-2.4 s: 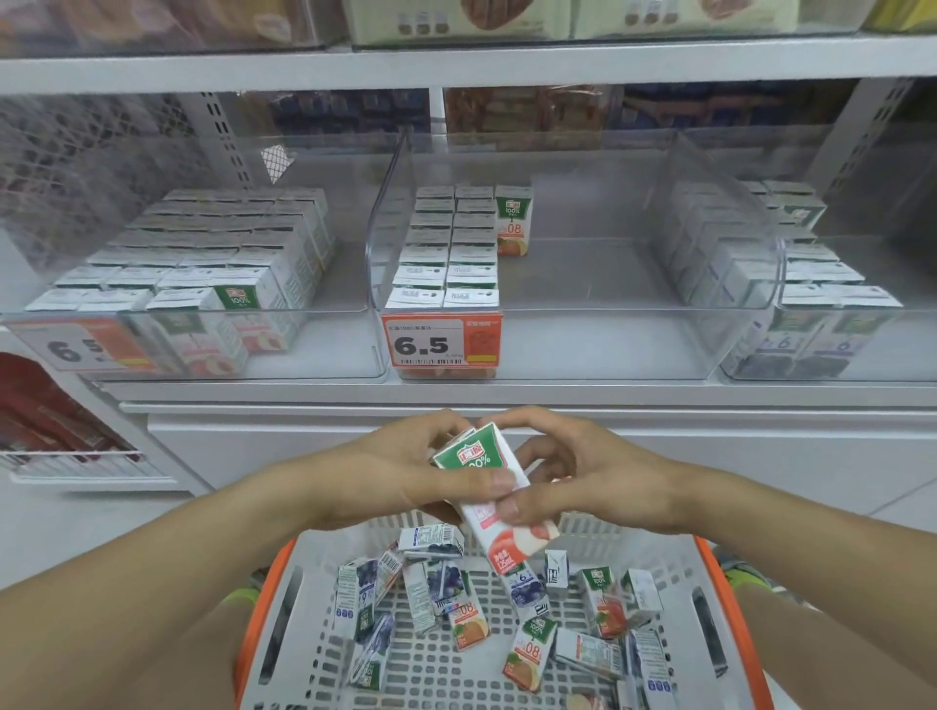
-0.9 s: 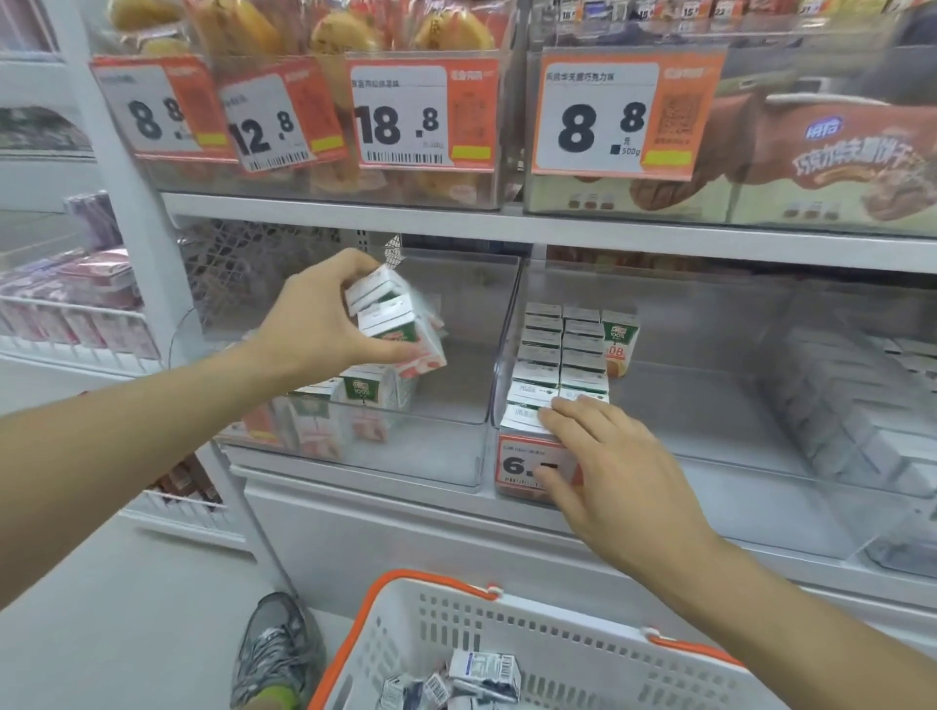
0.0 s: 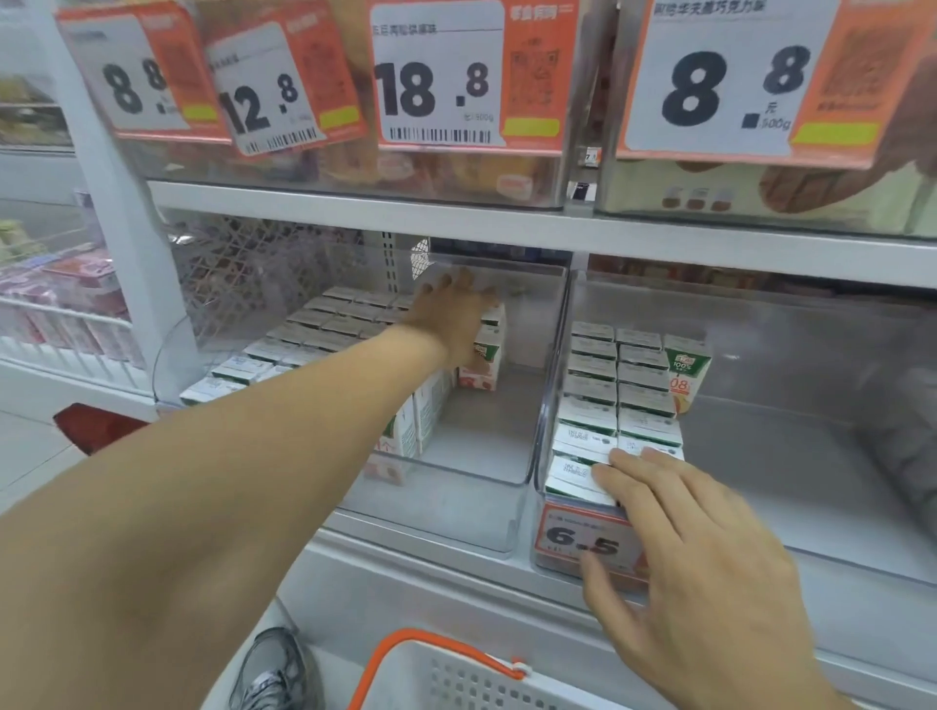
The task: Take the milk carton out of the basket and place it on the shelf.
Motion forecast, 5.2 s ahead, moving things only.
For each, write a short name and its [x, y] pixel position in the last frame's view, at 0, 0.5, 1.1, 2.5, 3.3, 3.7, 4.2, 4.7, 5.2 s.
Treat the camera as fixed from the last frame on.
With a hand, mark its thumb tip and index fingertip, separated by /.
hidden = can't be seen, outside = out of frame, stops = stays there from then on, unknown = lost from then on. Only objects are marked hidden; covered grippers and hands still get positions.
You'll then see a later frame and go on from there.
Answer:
peach drink carton: hidden hidden hidden outside outside outside [660, 650] [684, 657] outside
left hand: [482, 365]/[501, 287] [478, 362]/[485, 304] [457, 525]/[475, 504] outside outside outside [748, 599]/[701, 564] outside/[668, 549] outside/[849, 687]
right hand: [592, 557]/[603, 475] [588, 561]/[601, 477] [610, 570]/[615, 479] outside outside outside outside/[821, 653] outside outside/[838, 655]

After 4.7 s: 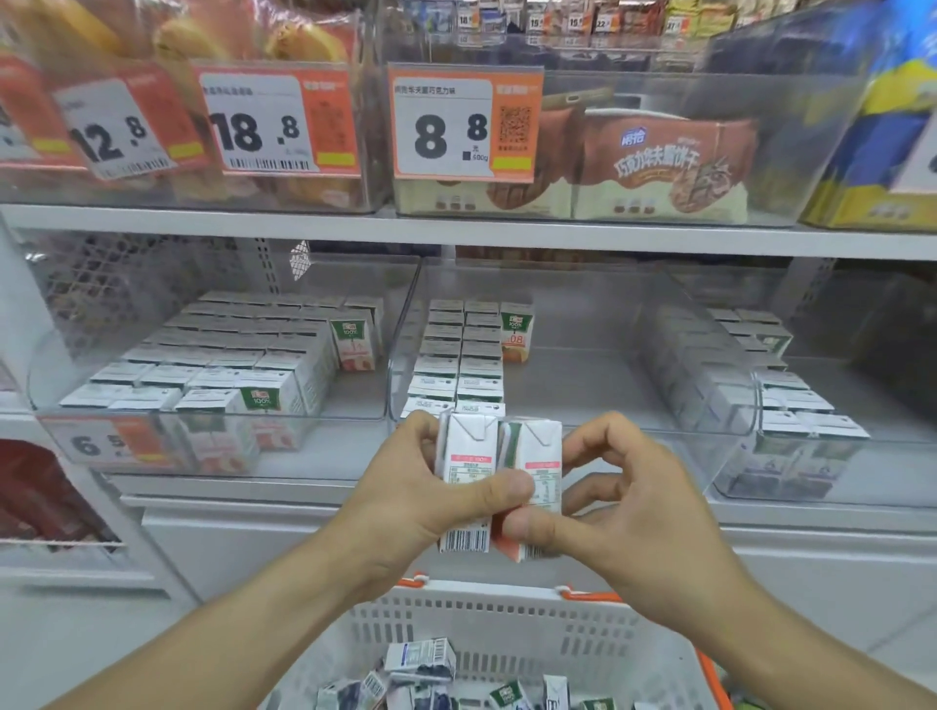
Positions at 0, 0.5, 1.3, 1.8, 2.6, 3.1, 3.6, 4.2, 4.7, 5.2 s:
peach drink carton: [467, 482] [474, 510] [497, 617] [548, 523] [303, 344] [358, 313] [352, 338] [353, 368] hidden hidden
peach drink carton: [530, 486] [536, 515] [541, 671] [571, 576] [305, 410] [355, 351] [344, 369] [337, 374] stops
left hand: [525, 495]/[475, 435] [550, 521]/[549, 472] [569, 639]/[550, 565] [582, 652]/[567, 458] [334, 459]/[322, 346] [364, 371]/[358, 300] [342, 380]/[347, 313] [420, 552]/[430, 545] outside outside
right hand: [496, 538]/[557, 471] [564, 587]/[540, 455] [603, 669]/[537, 548] [583, 589]/[525, 481] [446, 489]/[446, 415] [467, 470]/[456, 423] [467, 468]/[457, 423] [502, 488]/[489, 480] [551, 703]/[537, 691] outside

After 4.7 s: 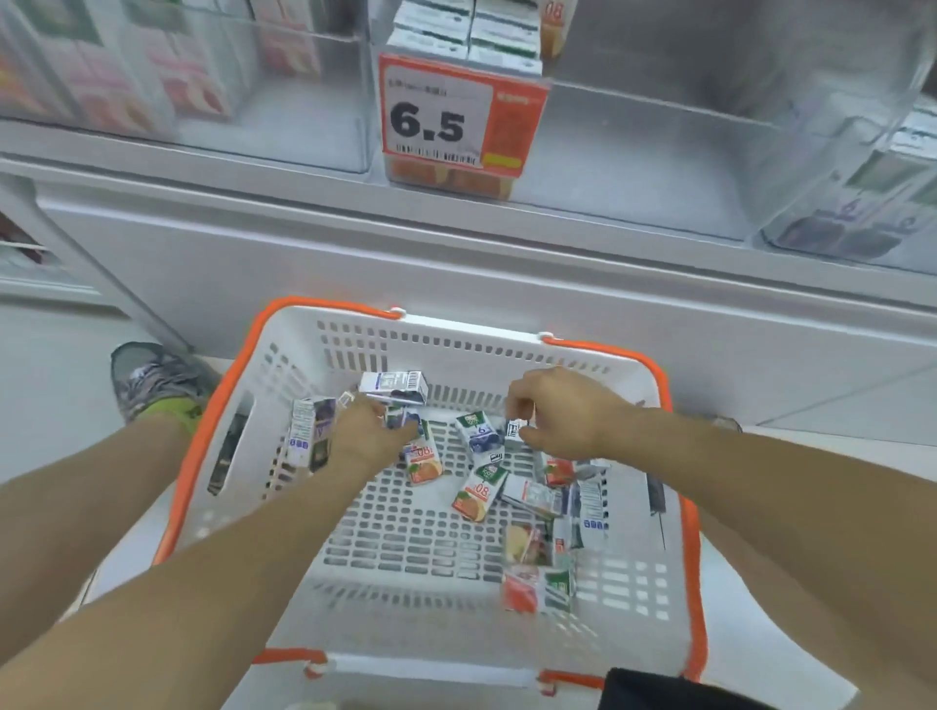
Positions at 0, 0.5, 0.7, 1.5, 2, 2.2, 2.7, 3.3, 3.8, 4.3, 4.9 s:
grape drink carton: [401, 420] [408, 424] [408, 453] [408, 339] [484, 197] [542, 188] [557, 176] [623, 289] [716, 266] outside outside
grape drink carton: [479, 436] [478, 432] [475, 438] [524, 352] [605, 259] [629, 219] [578, 240] [625, 365] [698, 343] outside outside
left hand: [416, 425]/[390, 426] [420, 442]/[399, 455] [413, 460]/[406, 465] [436, 306]/[455, 347] [498, 178]/[500, 222] [582, 171]/[565, 216] [616, 256]/[596, 240] [647, 380]/[617, 294] [759, 351]/[679, 230] outside [935, 181]/outside
right hand: [522, 423]/[510, 414] [476, 455]/[479, 436] [465, 467]/[490, 430] [540, 338]/[546, 341] [624, 254]/[572, 267] [600, 265]/[586, 213] [612, 247]/[606, 209] [655, 346]/[593, 242] [722, 353]/[700, 255] outside outside

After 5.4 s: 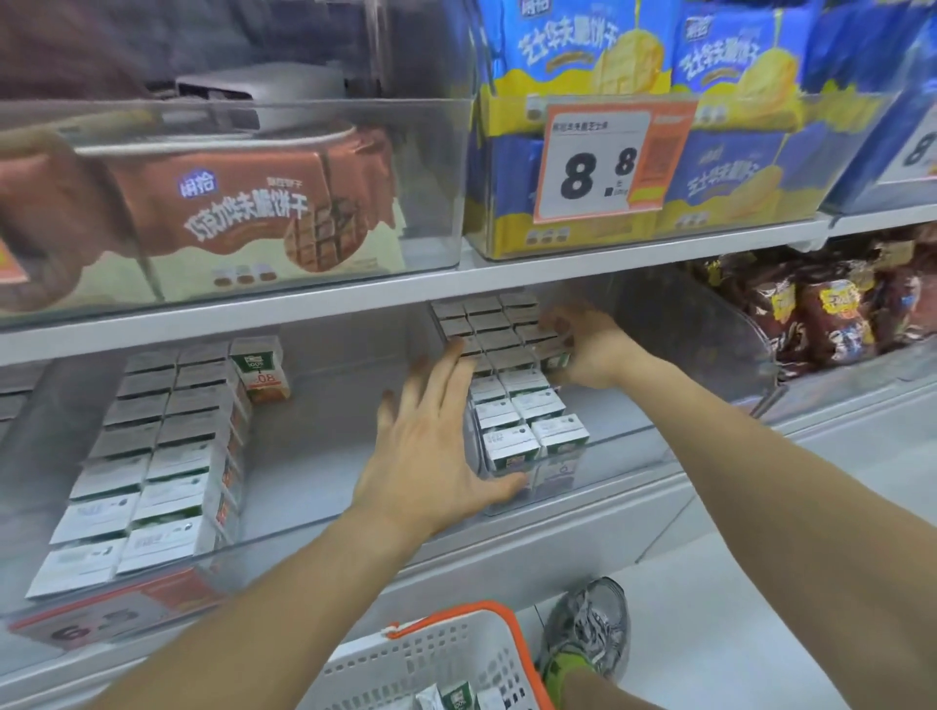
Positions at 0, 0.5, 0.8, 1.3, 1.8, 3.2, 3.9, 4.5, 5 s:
orange drink carton: outside outside outside outside outside outside outside [303, 671] [353, 598]
grape drink carton: [425, 704] [425, 704] [430, 705] [437, 706] outside [249, 627] [211, 676] [440, 548] [587, 362]
left hand: [534, 477]/[474, 360] [534, 478]/[478, 363] [404, 644]/[410, 623] outside outside outside [139, 682]/outside outside/[313, 620] [344, 642]/[317, 554]
right hand: [548, 380]/[541, 331] [589, 360]/[591, 333] [473, 563]/[468, 552] outside/[404, 677] outside/[402, 700] [274, 670]/[165, 650] [238, 664]/[198, 629] [450, 589]/[453, 508] [588, 375]/[598, 336]

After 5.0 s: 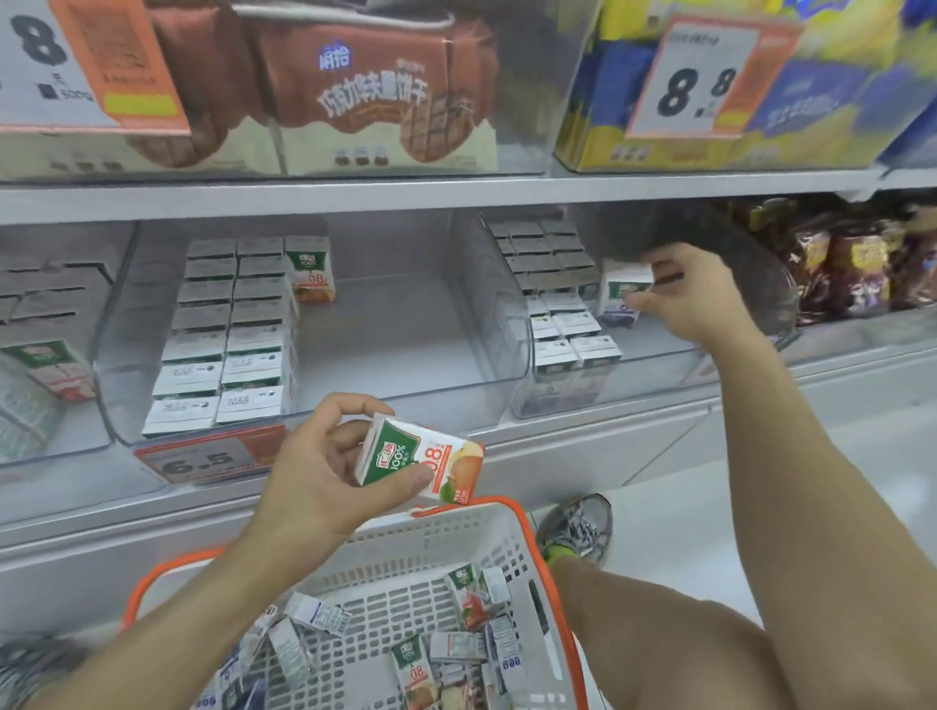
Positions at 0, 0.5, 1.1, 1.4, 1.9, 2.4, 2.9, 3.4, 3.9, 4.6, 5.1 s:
orange drink carton: [420, 461] [402, 456] [326, 481] [331, 307] [320, 279] stops
grape drink carton: [625, 291] [601, 302] stops
orange drink carton: [414, 672] [414, 672] [414, 672] [414, 672] [414, 672] [414, 672] [414, 672] [411, 670] [418, 705] [319, 606] [300, 439]
peach drink carton: [291, 651] [291, 651] [291, 651] [291, 651] [291, 651] [291, 651] [291, 651] [291, 651] [287, 676] [124, 616] [145, 526]
left hand: [424, 486]/[393, 423] [402, 460]/[375, 397] [322, 468]/[312, 410] [217, 428]/[98, 330] [220, 439]/[101, 359] [235, 464]/[175, 410] [285, 702]/[272, 698] [321, 670]/[283, 683] [316, 692]/[295, 703] [181, 692]/[222, 597] [198, 500]/[240, 458]
right hand: [626, 302]/[639, 268] [600, 313]/[615, 285] [330, 489]/[315, 409] [337, 335]/[358, 283] [322, 286]/[338, 250] [327, 404]/[326, 405] [427, 643]/[426, 632] [406, 670]/[388, 620] [428, 683]/[404, 665] [326, 593]/[310, 543] [311, 400]/[331, 397]

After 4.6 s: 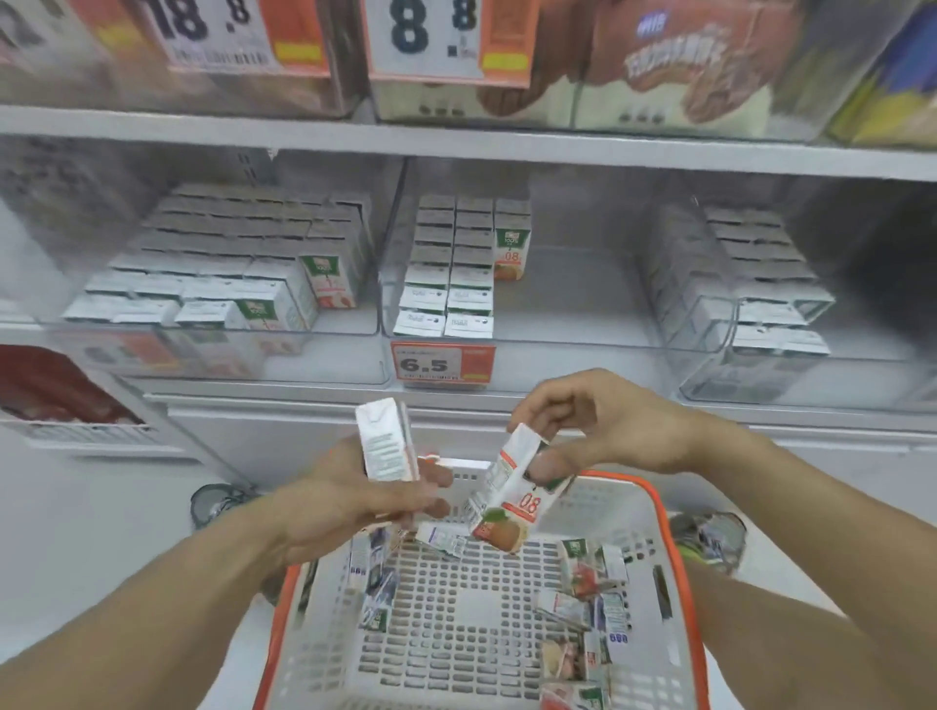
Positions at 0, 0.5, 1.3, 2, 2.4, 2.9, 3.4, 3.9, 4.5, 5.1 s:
orange drink carton: [520, 490] [532, 351] [519, 245] [512, 264] stops
peach drink carton: [388, 451] [428, 382] [415, 357] [411, 344] [415, 361] [283, 271] [260, 322] [262, 336] stops
grape drink carton: [362, 556] [362, 556] [362, 556] [362, 556] [362, 556] [362, 556] [362, 556] [362, 556] [368, 564] [374, 572]
left hand: [443, 505]/[435, 467] [477, 370]/[484, 357] [447, 357]/[432, 339] [413, 334]/[436, 314] [415, 348]/[409, 329] [282, 292]/[277, 234] [231, 326]/[255, 303] [355, 389]/[360, 379] [380, 561]/[373, 528] [371, 586]/[373, 549]
right hand: [532, 480]/[517, 441] [569, 313]/[547, 329] [530, 243]/[527, 215] [469, 286]/[469, 278] [425, 398]/[440, 347] [436, 381]/[427, 333] [435, 410]/[423, 362] [438, 433]/[434, 411] [489, 547]/[485, 540] [438, 568]/[450, 546]

